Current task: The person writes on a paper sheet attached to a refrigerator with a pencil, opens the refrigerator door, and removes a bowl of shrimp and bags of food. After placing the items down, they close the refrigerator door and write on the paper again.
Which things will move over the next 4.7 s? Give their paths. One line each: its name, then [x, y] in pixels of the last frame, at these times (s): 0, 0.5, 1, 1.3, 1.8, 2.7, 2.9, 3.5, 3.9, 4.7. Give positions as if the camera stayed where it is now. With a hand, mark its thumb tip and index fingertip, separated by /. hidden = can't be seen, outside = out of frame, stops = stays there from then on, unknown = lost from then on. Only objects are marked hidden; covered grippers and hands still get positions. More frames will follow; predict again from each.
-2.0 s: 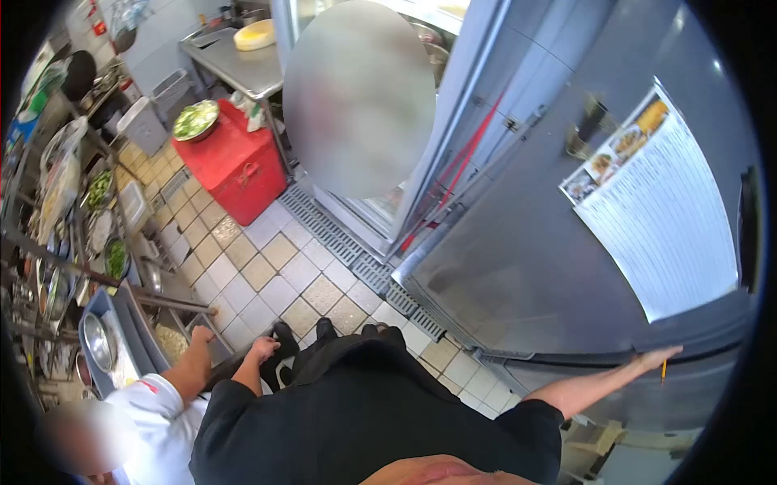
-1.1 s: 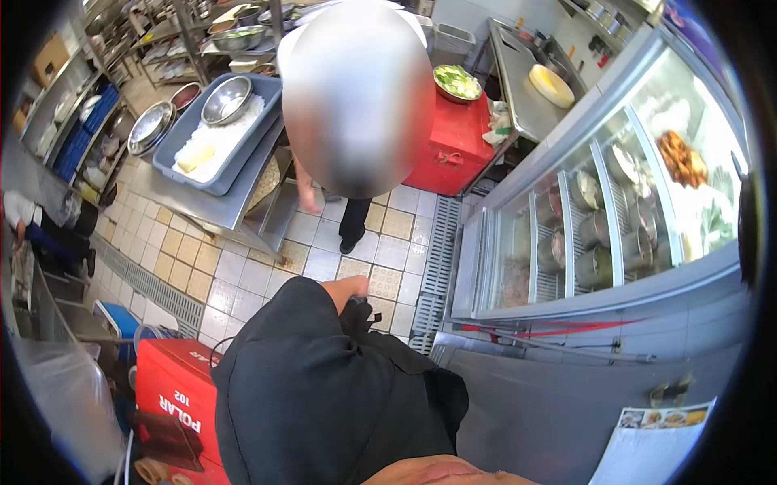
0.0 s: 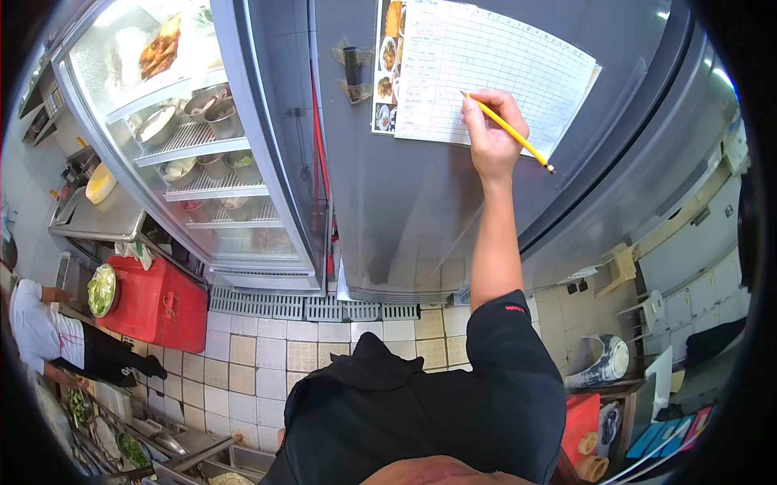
right hand: [471, 105]/[474, 101] [472, 92]/[478, 94] [472, 91]/[477, 94] [470, 89]/[475, 93] [468, 88]/[475, 93] [473, 101]/[479, 102] [474, 103]/[479, 100] unknown

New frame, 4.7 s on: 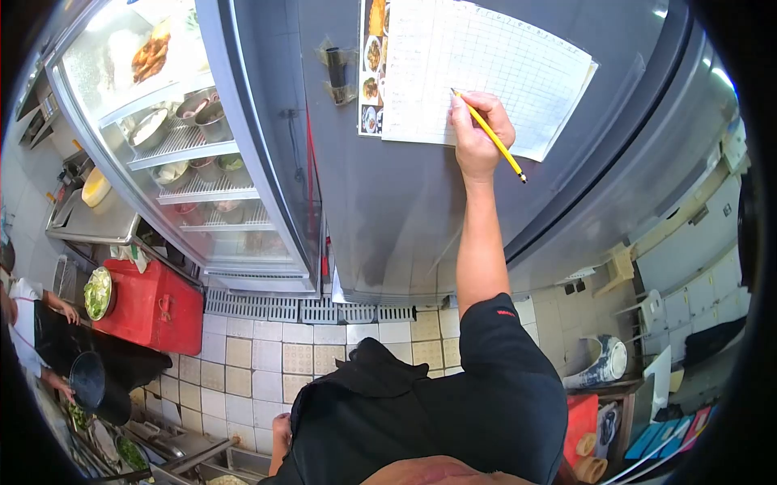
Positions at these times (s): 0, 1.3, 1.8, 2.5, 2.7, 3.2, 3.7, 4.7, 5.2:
yellow pencil: [489, 133] [600, 191] [516, 161] [478, 145] stops
left hand: [291, 412]/[293, 413] [300, 393]/[301, 394] [303, 380]/[300, 380] [296, 389]/[292, 388] [294, 396]/[293, 396] stops
right hand: [457, 101]/[463, 103] [610, 162]/[607, 152] [492, 136]/[497, 126] [455, 113]/[461, 107] stops

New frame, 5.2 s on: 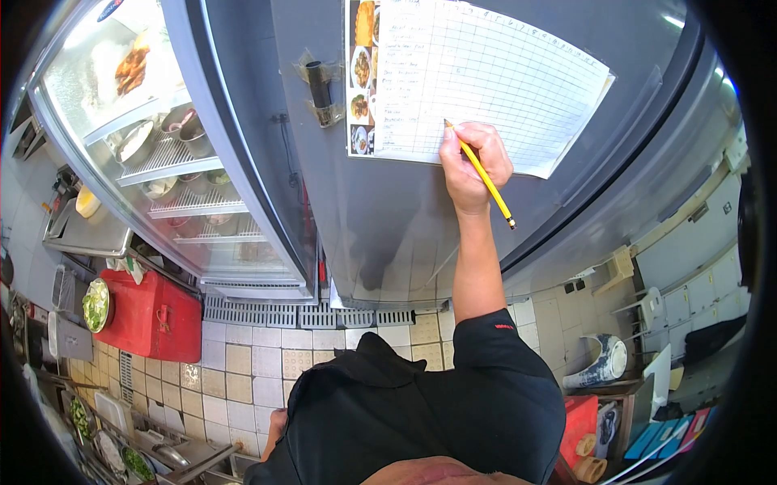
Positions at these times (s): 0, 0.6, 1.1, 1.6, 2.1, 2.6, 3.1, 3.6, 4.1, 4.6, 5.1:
yellow pencil: [480, 172] [482, 172] [483, 174] [482, 176] [488, 182] [611, 225] [594, 212] [594, 208] [593, 209] [597, 203] [572, 335]
grey refrigerator door: [439, 194] [439, 194] [439, 194] [439, 194] [439, 194] [439, 194] [439, 194] [439, 194] [439, 194] [439, 194] [489, 295]
left hand: [291, 407]/[289, 409] [290, 405]/[287, 407] [290, 406]/[290, 407] [291, 405]/[291, 407] [292, 408]/[292, 409] [290, 413]/[291, 414] [284, 410]/[286, 411] [289, 417]/[291, 417] [293, 416]/[295, 418] [280, 373]/[279, 367] [316, 334]/[318, 327]
right hand: [451, 131]/[461, 134] [453, 130]/[463, 135] [453, 134]/[465, 138] [454, 134]/[464, 138] [456, 144]/[467, 147] [626, 191]/[620, 183] [595, 183]/[589, 175] [592, 179]/[579, 170] [592, 180]/[578, 172] [600, 178]/[583, 187] [592, 319]/[572, 317]

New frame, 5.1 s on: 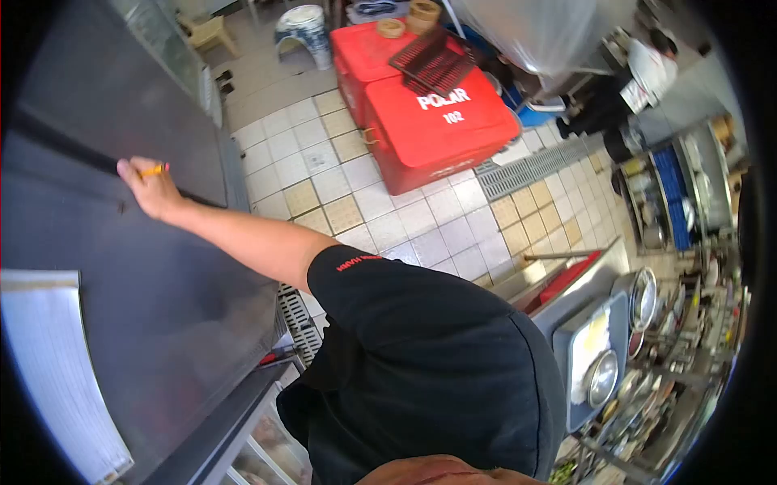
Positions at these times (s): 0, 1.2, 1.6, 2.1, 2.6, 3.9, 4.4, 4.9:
yellow pencil: [153, 171] [347, 170] [392, 167] [312, 229] [161, 345] [64, 371] stops
grey refrigerator door: [134, 315] [160, 338] [159, 374] [143, 333] [105, 364] stops
left hand: [306, 370]/[300, 368] [285, 276]/[254, 292] [292, 289]/[260, 303] [270, 298]/[243, 297] [395, 391]/[400, 390] [408, 362]/[409, 360] [398, 370]/[399, 370] [405, 363]/[409, 362]
right hand: [122, 163]/[137, 180] [345, 185]/[352, 188] [383, 184]/[387, 187] [312, 251]/[318, 249] [161, 377]/[157, 370] [65, 395]/[61, 393] stops

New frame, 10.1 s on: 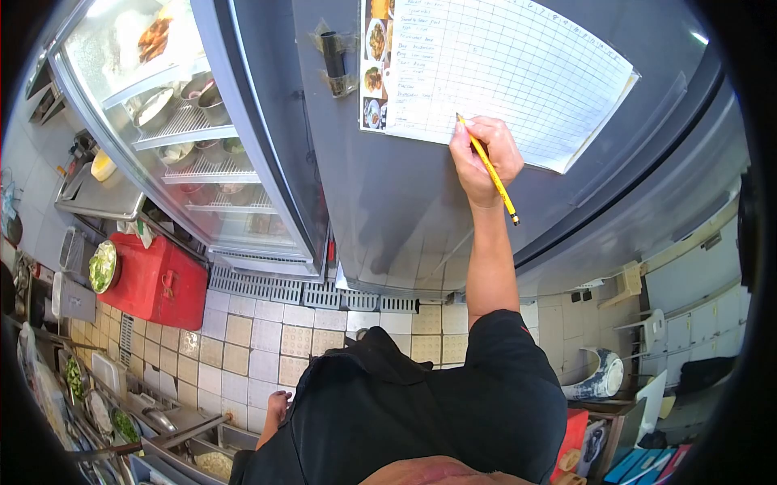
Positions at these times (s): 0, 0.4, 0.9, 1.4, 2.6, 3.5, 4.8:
yellow pencil: [488, 166] [489, 167] [488, 168] [487, 168] [494, 173] [599, 222] [595, 217]
left hand: [290, 394]/[285, 392] [289, 393]/[285, 390] [288, 392]/[284, 389] [287, 392]/[282, 389] [287, 391]/[283, 386] [288, 400]/[284, 397] [298, 413]/[295, 415]
right hand: [461, 125]/[471, 129] [462, 125]/[472, 129] [461, 126]/[471, 130] [460, 126]/[470, 131] [465, 132]/[475, 139] [604, 199]/[602, 195] [596, 203]/[579, 192]

